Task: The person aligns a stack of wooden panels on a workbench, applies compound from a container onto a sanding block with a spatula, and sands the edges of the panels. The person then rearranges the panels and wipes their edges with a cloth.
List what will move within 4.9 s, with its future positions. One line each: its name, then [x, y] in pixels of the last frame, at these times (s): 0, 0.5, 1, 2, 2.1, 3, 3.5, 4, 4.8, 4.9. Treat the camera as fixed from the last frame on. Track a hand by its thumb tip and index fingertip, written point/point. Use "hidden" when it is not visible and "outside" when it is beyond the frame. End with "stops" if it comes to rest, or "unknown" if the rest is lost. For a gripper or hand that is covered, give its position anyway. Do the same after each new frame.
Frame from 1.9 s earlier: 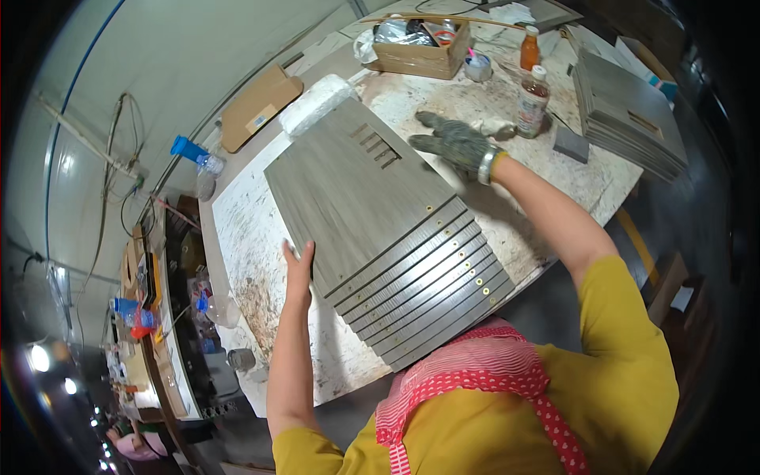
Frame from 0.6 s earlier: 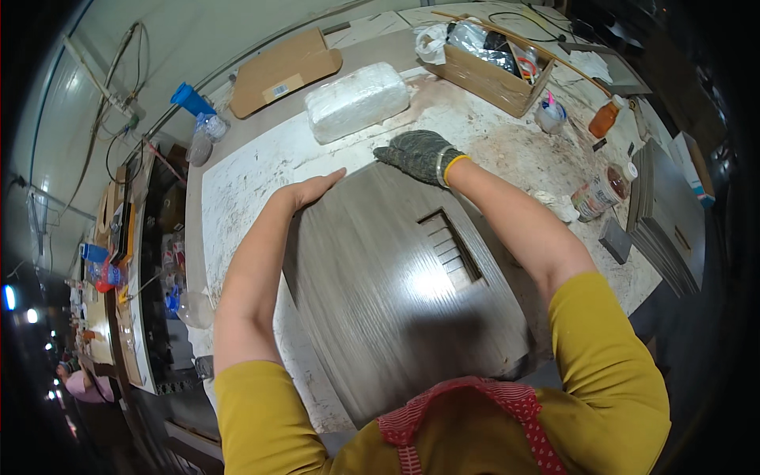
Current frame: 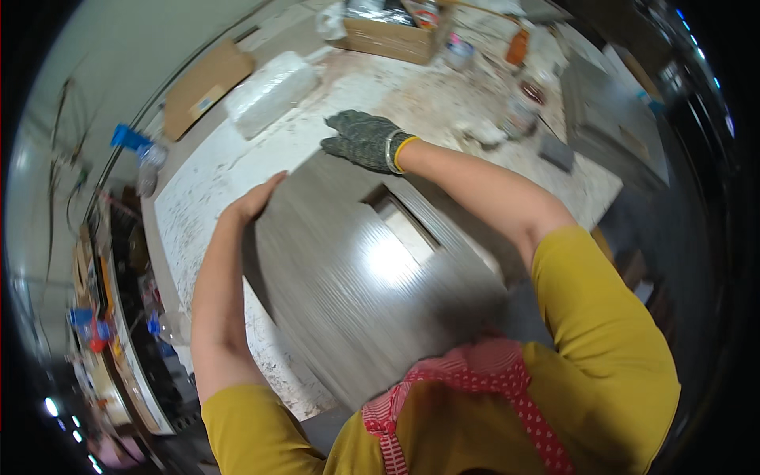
stack of grey wooden panels: [362, 271] [344, 247] [366, 259] [346, 286] [348, 284] [366, 267] [360, 276] [359, 296] [365, 302] [365, 297]
left hand: [283, 172]/[285, 180] [251, 173]/[263, 184] [255, 204]/[270, 204] [227, 329]/[241, 319] [215, 304]/[231, 297] unknown
right hand: [333, 146]/[337, 121] [486, 320]/[481, 320] [455, 331]/[454, 327] [404, 179]/[401, 170] [389, 158]/[381, 159] [445, 237]/[439, 201] [457, 217]/[439, 211] [519, 261]/[522, 235] [490, 265]/[491, 225] [488, 261]/[492, 223]

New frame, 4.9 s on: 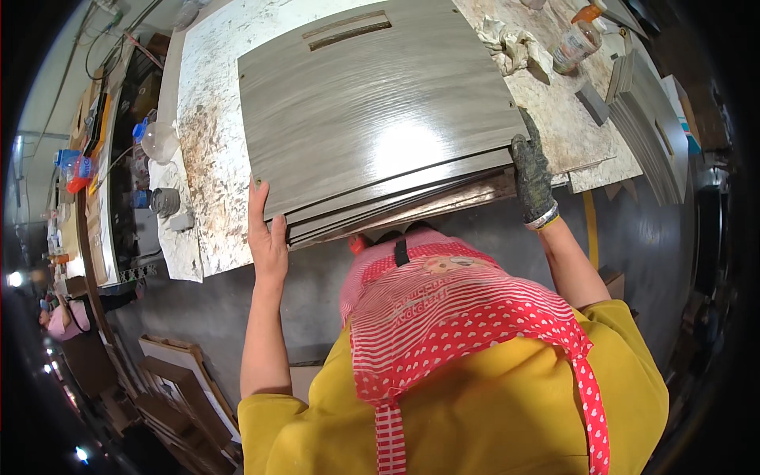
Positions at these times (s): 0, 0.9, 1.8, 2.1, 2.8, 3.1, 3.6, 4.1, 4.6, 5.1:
left hand: [280, 213]/[265, 185] [285, 215]/[261, 187] [274, 208]/[254, 190] [265, 208]/[247, 195] [301, 234]/[262, 207] [293, 225]/[265, 209] [299, 236]/[273, 217] [297, 226]/[270, 209] [294, 217]/[273, 202] [303, 227]/[277, 209]
right hand: [511, 140]/[522, 113] [511, 143]/[511, 126] [498, 143]/[506, 132] [496, 137]/[501, 130] [499, 170]/[514, 125] [504, 162]/[516, 130] [496, 173]/[508, 140] [493, 161]/[505, 142] [486, 157]/[495, 145] [491, 165]/[503, 145]

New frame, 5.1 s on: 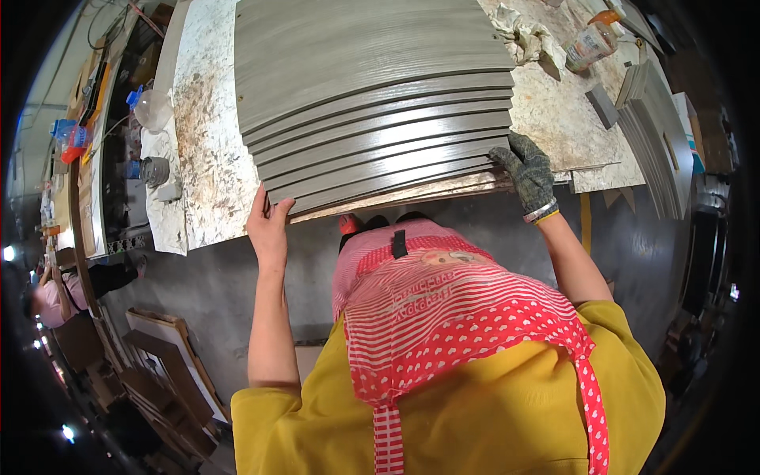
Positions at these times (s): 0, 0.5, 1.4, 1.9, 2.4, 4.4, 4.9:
stack of grey wooden panels: [374, 83] [371, 82] [369, 73] [373, 78] [372, 68] [381, 73] [369, 68]
left hand: [293, 204]/[268, 184] [304, 207]/[270, 183] [294, 199]/[264, 180] [275, 183]/[260, 173] [291, 177]/[258, 145] [161, 42]/[158, 31] [258, 99]/[246, 90]
right hand: [494, 156]/[507, 137] [487, 165]/[498, 139] [482, 155]/[499, 145] [478, 141]/[493, 149] [481, 112]/[491, 93] [499, 75]/[496, 58] [491, 60]/[498, 60]

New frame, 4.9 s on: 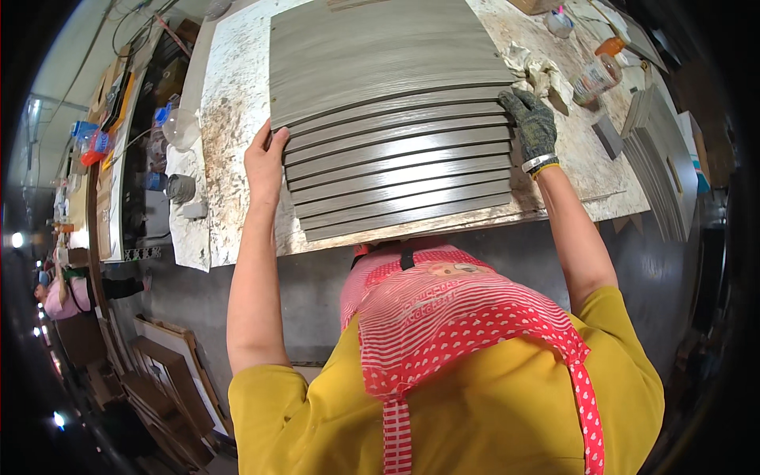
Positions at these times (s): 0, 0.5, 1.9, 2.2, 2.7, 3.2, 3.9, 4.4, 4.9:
stack of grey wooden panels: [389, 107] [217, 107] stops
small grey sanding block: [194, 210] hidden [186, 178] [182, 178] [182, 172] [158, 175] [159, 180] [162, 191] [162, 193]
left hand: [285, 130]/[273, 120] [199, 180]/[200, 168] [195, 169]/[195, 167] [196, 168]/[197, 169] [194, 168]/[195, 169] [156, 181]/[160, 188] [157, 190]/[162, 201] [168, 214]/[172, 216] [174, 213]/[178, 215]
right hand: [501, 97]/[508, 95] [514, 96]/[520, 69] [207, 167]/[204, 156] [203, 165]/[199, 154] [204, 160]/[202, 148] [192, 163]/[179, 152] [188, 168]/[180, 164] [191, 175]/[189, 189] [190, 176]/[184, 191]

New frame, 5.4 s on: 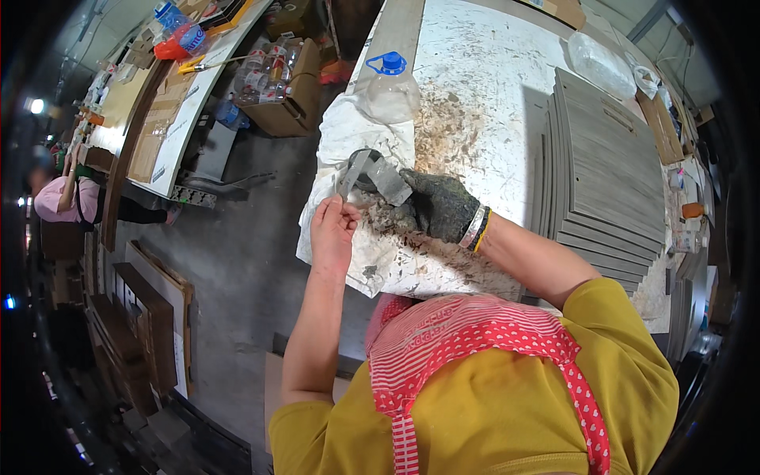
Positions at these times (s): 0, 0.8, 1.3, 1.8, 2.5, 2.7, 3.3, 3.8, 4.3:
small grey sanding block: [388, 182] [383, 178] [390, 163] [429, 192] [405, 159] [373, 155] [504, 232] [613, 329] [596, 315]
thin metal spatula: [351, 176] [347, 173] [347, 167] [350, 167] [355, 166] [351, 156] hidden hidden hidden
left hand: [338, 198]/[343, 203] [329, 185]/[334, 193] [327, 188]/[332, 193] [336, 183]/[332, 187] [344, 166]/[337, 165] [345, 157]/[337, 157] [396, 140]/[404, 101] [584, 147]/[589, 134] [579, 140]/[585, 126]
right hand: [402, 171]/[384, 179] [391, 185]/[394, 170] [406, 150]/[387, 162] [450, 188]/[424, 191] [413, 164]/[413, 156] [372, 164]/[379, 156] [529, 240]/[500, 224] [610, 332]/[619, 329] [590, 323]/[603, 316]

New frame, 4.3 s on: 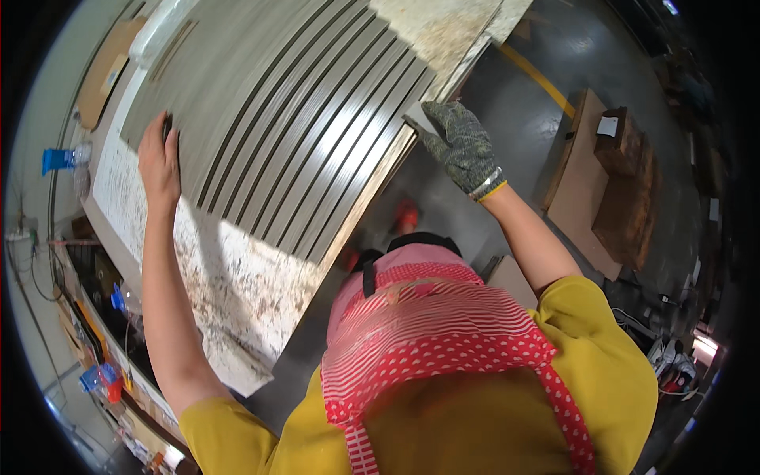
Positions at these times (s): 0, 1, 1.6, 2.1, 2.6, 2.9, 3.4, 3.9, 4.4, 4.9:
small grey sanding block: [420, 119] [426, 86] [389, 130] [404, 87] [326, 218] [430, 44] [279, 258] [423, 36] [279, 218] [417, 35]
left hand: [171, 130]/[164, 112] [170, 131]/[165, 113] [164, 116]/[157, 100] [172, 116]/[162, 99] [174, 111]/[162, 94] [172, 115]/[162, 99] [173, 109]/[164, 94] [171, 117]/[162, 101] [175, 108]/[164, 92] [173, 116]/[163, 100]
right hand: [425, 134]/[430, 107] [427, 97]/[437, 72] [387, 140]/[397, 112] [410, 104]/[415, 76] [336, 233]/[324, 199] [431, 52]/[443, 32] [298, 278]/[275, 243] [424, 43]/[437, 26] [292, 235]/[285, 207] [415, 42]/[426, 24]

